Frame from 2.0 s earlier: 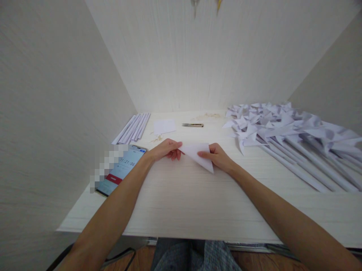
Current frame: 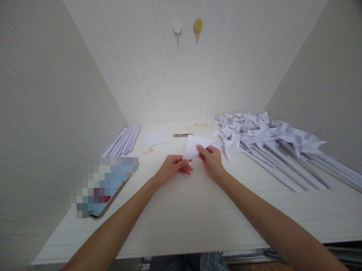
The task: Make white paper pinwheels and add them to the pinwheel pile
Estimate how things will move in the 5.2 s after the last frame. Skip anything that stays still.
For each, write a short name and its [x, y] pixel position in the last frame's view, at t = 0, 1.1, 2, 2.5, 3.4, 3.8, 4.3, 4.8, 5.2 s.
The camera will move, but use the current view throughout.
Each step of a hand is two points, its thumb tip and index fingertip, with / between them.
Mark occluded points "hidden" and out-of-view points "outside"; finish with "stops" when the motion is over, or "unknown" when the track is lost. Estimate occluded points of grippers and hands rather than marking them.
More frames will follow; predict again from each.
white square paper sheet: [195, 145] [191, 146] [192, 147] [192, 147] [194, 148] [189, 146] [186, 148] [187, 149] [188, 153]
left hand: [191, 160]/[191, 163] [191, 159]/[190, 163] [191, 159]/[190, 163] [191, 160]/[190, 164] [192, 160]/[191, 164] [179, 153]/[182, 157] [172, 151]/[176, 147] [172, 147]/[175, 143] [172, 146]/[172, 157]
right hand: [197, 146]/[198, 147] [208, 140]/[207, 139] [207, 140]/[210, 140] [207, 141]/[210, 142] [210, 139]/[213, 143] [204, 142]/[203, 148] [199, 149]/[197, 147] [200, 146]/[199, 144] [203, 142]/[206, 148]

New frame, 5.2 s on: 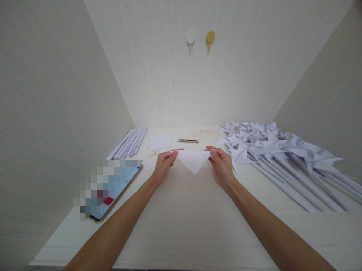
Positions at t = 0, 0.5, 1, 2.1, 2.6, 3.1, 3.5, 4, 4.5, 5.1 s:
white square paper sheet: [195, 160] [190, 160] [170, 150] [193, 162] [192, 163] [194, 164] [194, 164] [194, 164] [202, 170] [189, 168]
left hand: [178, 151]/[178, 162] [174, 150]/[181, 151] [155, 145]/[157, 145] [176, 150]/[184, 150] [176, 150]/[184, 152] [178, 152]/[183, 154] [178, 153]/[180, 153] [180, 152]/[182, 153] [190, 168]/[189, 167] [192, 163]/[191, 168]
right hand: [211, 150]/[213, 156] [208, 151]/[210, 158] [216, 144]/[209, 146] [210, 149]/[197, 151] [209, 148]/[198, 153] [208, 149]/[199, 155] [207, 150]/[198, 155] [206, 151]/[204, 157] [207, 152]/[208, 157] [199, 163]/[196, 153]

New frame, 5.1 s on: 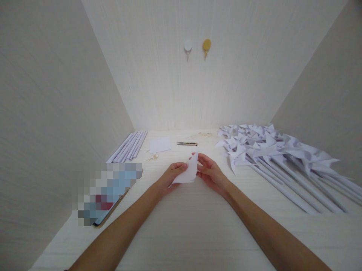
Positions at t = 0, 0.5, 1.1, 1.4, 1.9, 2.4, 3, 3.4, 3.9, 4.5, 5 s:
white square paper sheet: [188, 172] [192, 160] [193, 161] [195, 161] [186, 158] [201, 155] [189, 170] [185, 167] [178, 158] [167, 150] [172, 151]
small metal thread snips: [187, 144] [187, 144] [187, 144] [187, 144] [187, 144] [187, 144] [187, 144] [187, 144] [186, 144] [187, 145] [195, 159]
left hand: [191, 166]/[190, 171] [177, 153]/[192, 171] [196, 170]/[194, 176] [198, 170]/[196, 176] [186, 168]/[185, 173] [195, 172]/[192, 174] [195, 182]/[192, 180] [189, 176]/[189, 175] [183, 165]/[184, 161] [175, 155]/[174, 154] [176, 155]/[177, 159]
right hand: [198, 166]/[195, 157] [202, 158]/[206, 164] [206, 154]/[210, 168] [211, 151]/[212, 165] [227, 148]/[221, 161] [203, 155]/[210, 171] [203, 157]/[208, 170] [207, 155]/[210, 167] [188, 144]/[188, 142] [187, 145]/[189, 144] [193, 159]/[192, 169]

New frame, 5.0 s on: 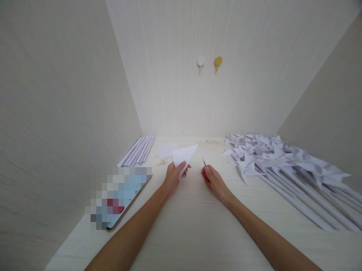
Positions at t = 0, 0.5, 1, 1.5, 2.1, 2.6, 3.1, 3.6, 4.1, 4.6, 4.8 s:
small metal thread snips: [206, 166] [201, 171] stops
right hand: [204, 166]/[202, 175] [201, 170]/[202, 182] [201, 169]/[202, 183] [201, 169]/[202, 182] [200, 169]/[202, 182] [200, 169]/[202, 182] [201, 169]/[206, 182] stops

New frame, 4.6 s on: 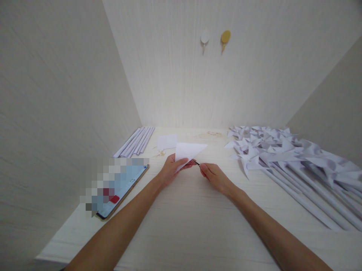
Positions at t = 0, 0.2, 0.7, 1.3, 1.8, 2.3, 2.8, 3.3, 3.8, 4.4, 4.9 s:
white square paper sheet: [187, 152] [186, 152] [185, 150] [195, 156] [196, 157] [194, 155] [189, 150] [205, 159] [203, 162] [201, 165] [199, 168]
small metal thread snips: [199, 165] [199, 165] [204, 162] [213, 160] [214, 160] [215, 160] [215, 158] [223, 156] stops
left hand: [190, 159]/[192, 158] [190, 159]/[192, 159] [188, 156]/[190, 158] [198, 163]/[196, 166] [197, 162]/[196, 167] [193, 159]/[194, 163] [192, 158]/[193, 161] [197, 165]/[204, 166] [195, 161]/[206, 168] [199, 165]/[200, 168] [197, 165]/[199, 166]
right hand: [200, 164]/[205, 176] [199, 163]/[206, 176] [205, 159]/[205, 172] [199, 163]/[201, 167] [199, 163]/[202, 166] [200, 163]/[202, 164] [204, 158]/[204, 165] [218, 153]/[211, 153] [214, 154]/[211, 157] [211, 159]/[211, 156] [209, 155]/[211, 163]

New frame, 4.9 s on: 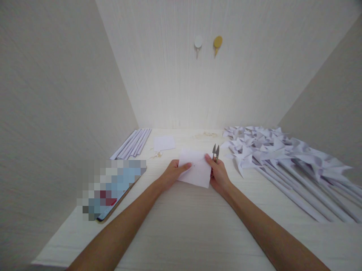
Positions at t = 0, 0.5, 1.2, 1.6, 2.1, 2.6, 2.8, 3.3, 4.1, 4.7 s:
white square paper sheet: [195, 168] [200, 165] [197, 160] [197, 160] [195, 155] [186, 161] [185, 160] [194, 150] [180, 145] [180, 145]
small metal thread snips: [215, 156] [224, 155] [224, 156] [223, 156] [215, 157] [211, 163] [211, 161] [219, 159] [199, 164] [197, 165]
left hand: [193, 165]/[195, 165] [194, 170]/[195, 171] [183, 158]/[178, 163] [184, 163]/[176, 165] [186, 159]/[184, 161] [179, 152]/[182, 153] [173, 148]/[179, 152] [193, 158]/[190, 154] [187, 153]/[184, 151] [188, 153]/[186, 152]
right hand: [204, 154]/[206, 162] [210, 153]/[216, 159] [213, 153]/[219, 161] [212, 152]/[218, 160] [199, 161]/[199, 158] [198, 169]/[205, 171] [198, 167]/[205, 170] [204, 158]/[208, 164] [199, 160]/[196, 173] [198, 161]/[196, 175]

